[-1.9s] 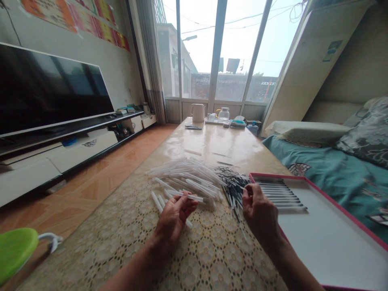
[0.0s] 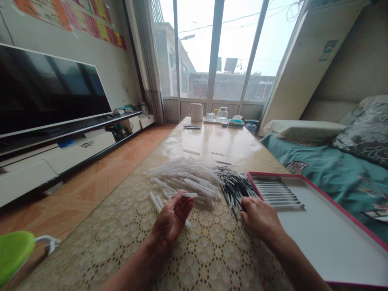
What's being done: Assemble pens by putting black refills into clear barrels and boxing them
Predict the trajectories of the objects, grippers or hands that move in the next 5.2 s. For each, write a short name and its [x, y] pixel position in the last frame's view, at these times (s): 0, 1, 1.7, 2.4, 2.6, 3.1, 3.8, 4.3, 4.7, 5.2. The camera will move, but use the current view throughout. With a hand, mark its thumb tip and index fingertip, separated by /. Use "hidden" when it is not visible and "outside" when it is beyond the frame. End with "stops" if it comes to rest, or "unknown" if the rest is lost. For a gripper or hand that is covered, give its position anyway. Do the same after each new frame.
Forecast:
clear pen barrel: [183, 195] [192, 199] [193, 200] [195, 201] [194, 200] [194, 201] [195, 201] stops
left hand: [182, 194]/[184, 193] [194, 198]/[193, 197] [198, 200]/[197, 199] [198, 199]/[198, 199] [197, 199]/[197, 199] [198, 200]/[198, 200] [198, 200]/[198, 200] [199, 200]/[199, 200] [198, 200]/[199, 200] [204, 206]/[204, 205]
right hand: [246, 210]/[244, 210] [214, 208]/[213, 208] [213, 205]/[212, 211] [215, 204]/[215, 217] [212, 206]/[213, 213] [213, 206]/[215, 217] [213, 207]/[214, 216] [214, 205]/[215, 219] [213, 207]/[214, 217] [209, 212]/[208, 216]

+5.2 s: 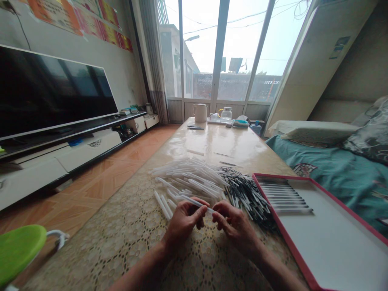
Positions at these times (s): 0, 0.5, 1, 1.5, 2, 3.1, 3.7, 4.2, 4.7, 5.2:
clear pen barrel: [199, 205] [211, 194] [209, 196] [210, 197] [212, 200] [208, 210] [209, 214] [245, 179] [294, 218] [297, 217]
clear pen cap: hidden hidden hidden hidden [192, 201] [198, 207] hidden hidden hidden hidden
left hand: [208, 207]/[209, 206] [188, 206]/[195, 202] [190, 207]/[195, 205] [184, 209]/[194, 205] [190, 201]/[194, 200] [202, 200]/[201, 206] [204, 206]/[202, 212] [203, 206]/[202, 196] [204, 206]/[204, 201] [201, 205]/[203, 203]
right hand: [214, 213]/[213, 217] [222, 204]/[222, 210] [223, 204]/[223, 211] [224, 204]/[224, 209] [229, 202]/[228, 205] [216, 215]/[220, 221] [214, 217]/[218, 235] [248, 187]/[243, 191] [302, 218]/[301, 221] [271, 206]/[269, 204]

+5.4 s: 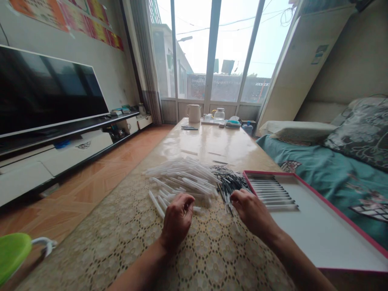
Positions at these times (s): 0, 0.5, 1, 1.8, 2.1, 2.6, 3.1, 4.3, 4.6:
clear pen barrel: [156, 204] [156, 204] [156, 204] [156, 204] [153, 201] [154, 201] [179, 196] [177, 196] [176, 195]
black pen refill: hidden hidden hidden [229, 194] [229, 193] [228, 193] [211, 196] [208, 201] [208, 200]
left hand: [192, 203]/[196, 203] [190, 205]/[194, 203] [190, 205]/[194, 202] [163, 213]/[166, 215] [158, 197]/[153, 194] [155, 205]/[156, 196] [176, 194]/[175, 195] stops
right hand: [237, 201]/[235, 204] [224, 194]/[227, 192] [234, 194]/[235, 198] [232, 196]/[232, 197] [233, 197]/[232, 196] [233, 197]/[231, 197] [227, 203]/[222, 203] [223, 208]/[221, 209] [224, 208]/[222, 208]

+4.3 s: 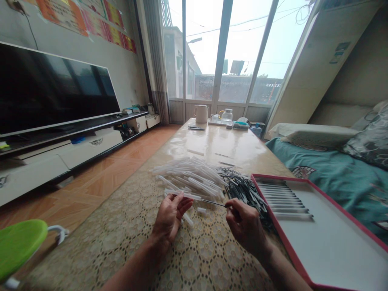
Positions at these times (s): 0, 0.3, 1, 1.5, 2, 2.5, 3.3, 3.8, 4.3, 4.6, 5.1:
clear pen barrel: [183, 195] [182, 194] [201, 204] [195, 202] [191, 204] [196, 204] [199, 201] stops
black pen refill: [213, 203] [214, 201] [225, 212] hidden hidden hidden hidden hidden hidden hidden hidden
small black pen end plug: hidden hidden hidden hidden [228, 198] [216, 210] [217, 206] [218, 207] [217, 207] hidden hidden
left hand: [183, 194]/[183, 194] [181, 193]/[181, 194] [199, 203]/[196, 201] [193, 201]/[192, 199] [193, 201]/[190, 202] [195, 202]/[192, 202] [196, 202]/[193, 200] stops
right hand: [229, 211]/[227, 212] [231, 211]/[228, 211] [234, 206]/[226, 199] [229, 198]/[223, 188] [228, 203]/[225, 200] [218, 211]/[218, 211] [218, 207]/[217, 207] [220, 204]/[219, 217] [219, 206]/[218, 216] [219, 206]/[219, 220] [217, 208]/[216, 214]

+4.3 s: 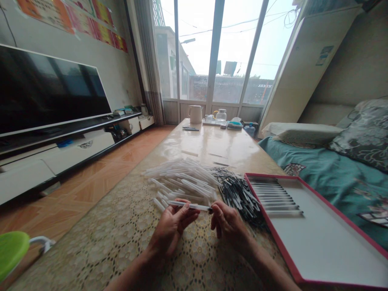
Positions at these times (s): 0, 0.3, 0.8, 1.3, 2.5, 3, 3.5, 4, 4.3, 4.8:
clear pen barrel: [190, 205] [190, 206] [190, 206] [190, 206] [190, 206] [198, 201] [205, 197] [207, 201] [205, 203] [202, 210]
clear pen cap: hidden hidden hidden hidden hidden hidden [196, 210] [190, 202] [191, 202] hidden
left hand: [191, 205]/[187, 204] [192, 205]/[188, 204] [191, 204]/[187, 204] [192, 205]/[188, 204] [194, 206]/[189, 205] [197, 210]/[196, 200] [191, 210]/[195, 208] [190, 201]/[190, 200] [192, 201]/[191, 199] [193, 200]/[193, 204]
right hand: [212, 208]/[211, 218] [212, 208]/[213, 222] [210, 210]/[210, 216] [210, 210]/[211, 219] [210, 209]/[213, 227] [212, 209]/[209, 213] [221, 201]/[217, 199] [224, 202]/[221, 203] [219, 205]/[216, 206] [210, 213]/[211, 219]

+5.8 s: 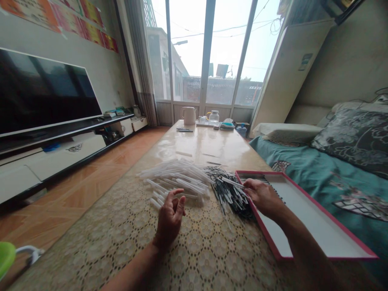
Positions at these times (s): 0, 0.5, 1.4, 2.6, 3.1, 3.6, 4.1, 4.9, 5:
clear pen barrel: [235, 184] [270, 211] stops
left hand: [186, 199]/[184, 192] [186, 198]/[185, 193] [182, 195]/[183, 193] [181, 194]/[181, 194] [176, 196]/[178, 195] [175, 199]/[176, 198] [174, 200]/[175, 199] [190, 200]/[188, 201] [192, 200]/[189, 203]
right hand: [245, 189]/[242, 190] [281, 212]/[278, 213] [208, 200]/[207, 197] [204, 202]/[203, 200] [205, 205]/[203, 206] [203, 210]/[201, 212] [204, 211]/[200, 215] [201, 199]/[196, 199] [203, 199]/[199, 199]

